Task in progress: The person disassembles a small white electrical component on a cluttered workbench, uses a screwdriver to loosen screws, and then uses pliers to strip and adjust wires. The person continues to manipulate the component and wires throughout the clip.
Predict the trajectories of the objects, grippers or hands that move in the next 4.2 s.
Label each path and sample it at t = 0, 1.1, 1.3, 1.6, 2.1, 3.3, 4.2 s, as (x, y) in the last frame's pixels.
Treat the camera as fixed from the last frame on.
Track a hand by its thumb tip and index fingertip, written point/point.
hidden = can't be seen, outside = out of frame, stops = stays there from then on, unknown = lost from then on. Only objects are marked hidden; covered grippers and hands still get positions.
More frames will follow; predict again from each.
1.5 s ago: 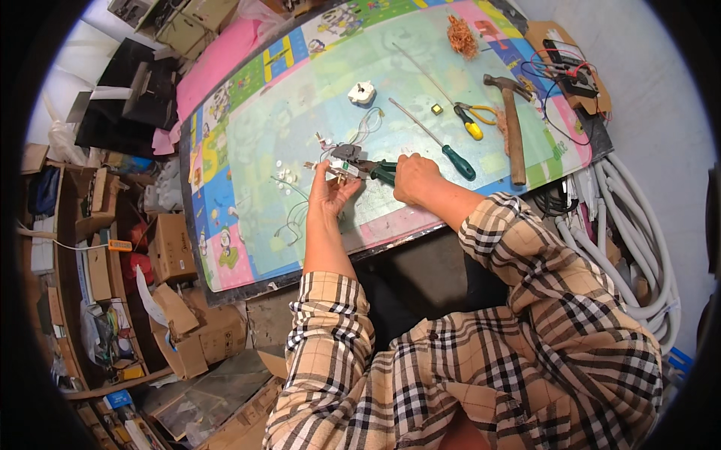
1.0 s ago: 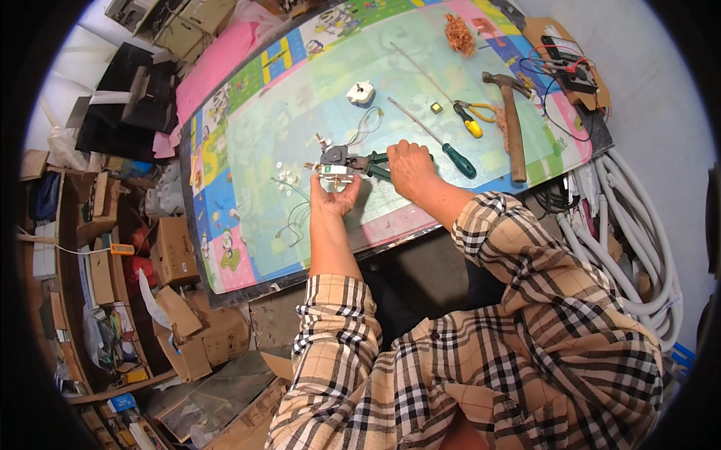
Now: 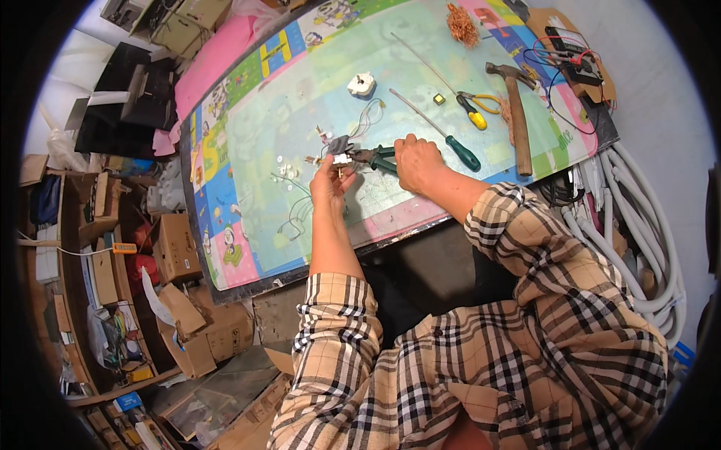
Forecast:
white plastic timer mechanism: (341, 162) (349, 162) (354, 166) (346, 161) (347, 158) (358, 163) (370, 160)
green-handled pliers: (377, 159) (385, 154) (383, 155) (386, 158) (385, 149) (384, 156) (393, 154)
black square plastic housing: (338, 145) (348, 144) (350, 145) (350, 144) (344, 138) (350, 145) (359, 145)
left hand: (328, 156)/(337, 163) (337, 154)/(345, 166) (347, 157)/(339, 169) (334, 154)/(339, 168) (326, 160)/(349, 159) (339, 165)/(357, 161) (349, 159)/(368, 160)

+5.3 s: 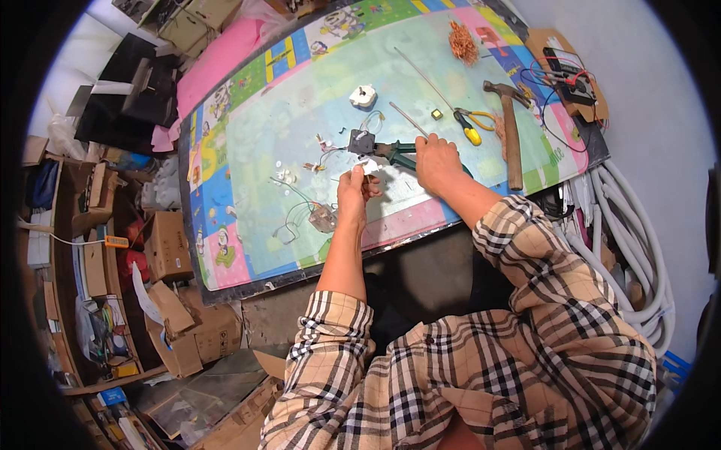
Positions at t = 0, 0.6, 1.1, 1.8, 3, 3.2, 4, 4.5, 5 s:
white plastic timer mechanism: (367, 169) (363, 167) (355, 171) (355, 157) (319, 179) (321, 176) (326, 177) (331, 176) (347, 168)
green-handled pliers: (397, 154) (400, 145) (394, 151) (393, 150) (401, 166) (421, 162) (396, 155) (453, 106) (453, 120)
left hand: (356, 165)/(367, 169) (347, 168)/(366, 167) (333, 168)/(354, 168) (371, 158)/(337, 152) (295, 179)/(320, 168) (298, 176)/(323, 166) (302, 175)/(328, 159) (308, 167)/(333, 162) (344, 180)/(354, 165)
right hand: (425, 163)/(426, 148) (434, 149)/(431, 138) (430, 152)/(427, 139) (427, 157)/(427, 144) (418, 183)/(420, 185) (429, 171)/(429, 176) (407, 172)/(409, 173) (467, 127)/(475, 108) (406, 148)/(402, 133)

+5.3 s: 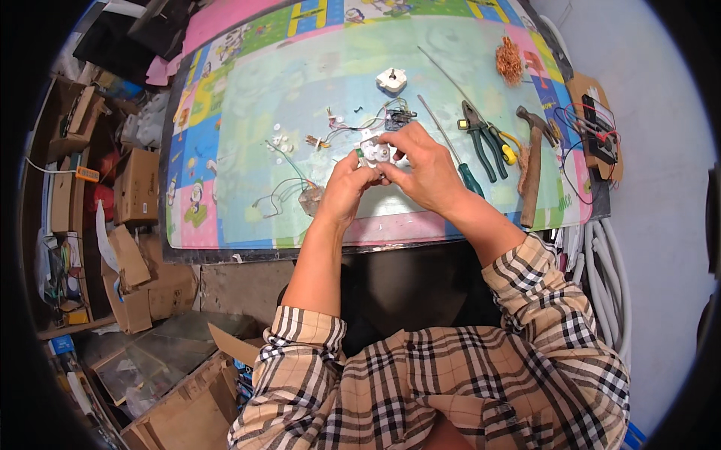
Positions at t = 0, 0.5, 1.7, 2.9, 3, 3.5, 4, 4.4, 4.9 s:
left hand: (373, 171)/(382, 153) (382, 171)/(384, 156) (363, 155)/(379, 148) (347, 145)/(383, 139) (347, 146)/(384, 141) (353, 155)/(368, 135) (362, 164)/(358, 131) (364, 166)/(355, 127) (376, 167)/(367, 127)
right hand: (387, 165)/(385, 142) (389, 163)/(386, 142) (385, 161)/(381, 144) (372, 167)/(382, 131) (373, 165)/(382, 133) (383, 166)/(383, 132) (391, 169)/(381, 132) stops

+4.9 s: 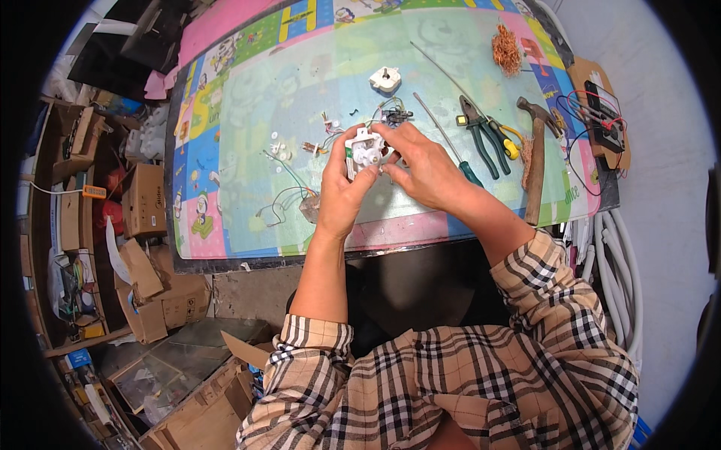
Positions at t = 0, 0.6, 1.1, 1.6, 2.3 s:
white plastic timer mechanism: (366, 152) (342, 147) (330, 150) (321, 155) (341, 161)
black square plastic housing: (393, 116) (393, 116) (393, 116) (401, 120) (418, 123)
left hand: (375, 168)/(365, 130) (358, 158)/(340, 127) (326, 149)/(325, 130) (332, 153)/(318, 135) (351, 159)/(341, 151)
right hand: (391, 166)/(379, 129) (420, 136)/(417, 109) (433, 130)/(435, 113) (426, 123)/(429, 111) (450, 119)/(448, 123)

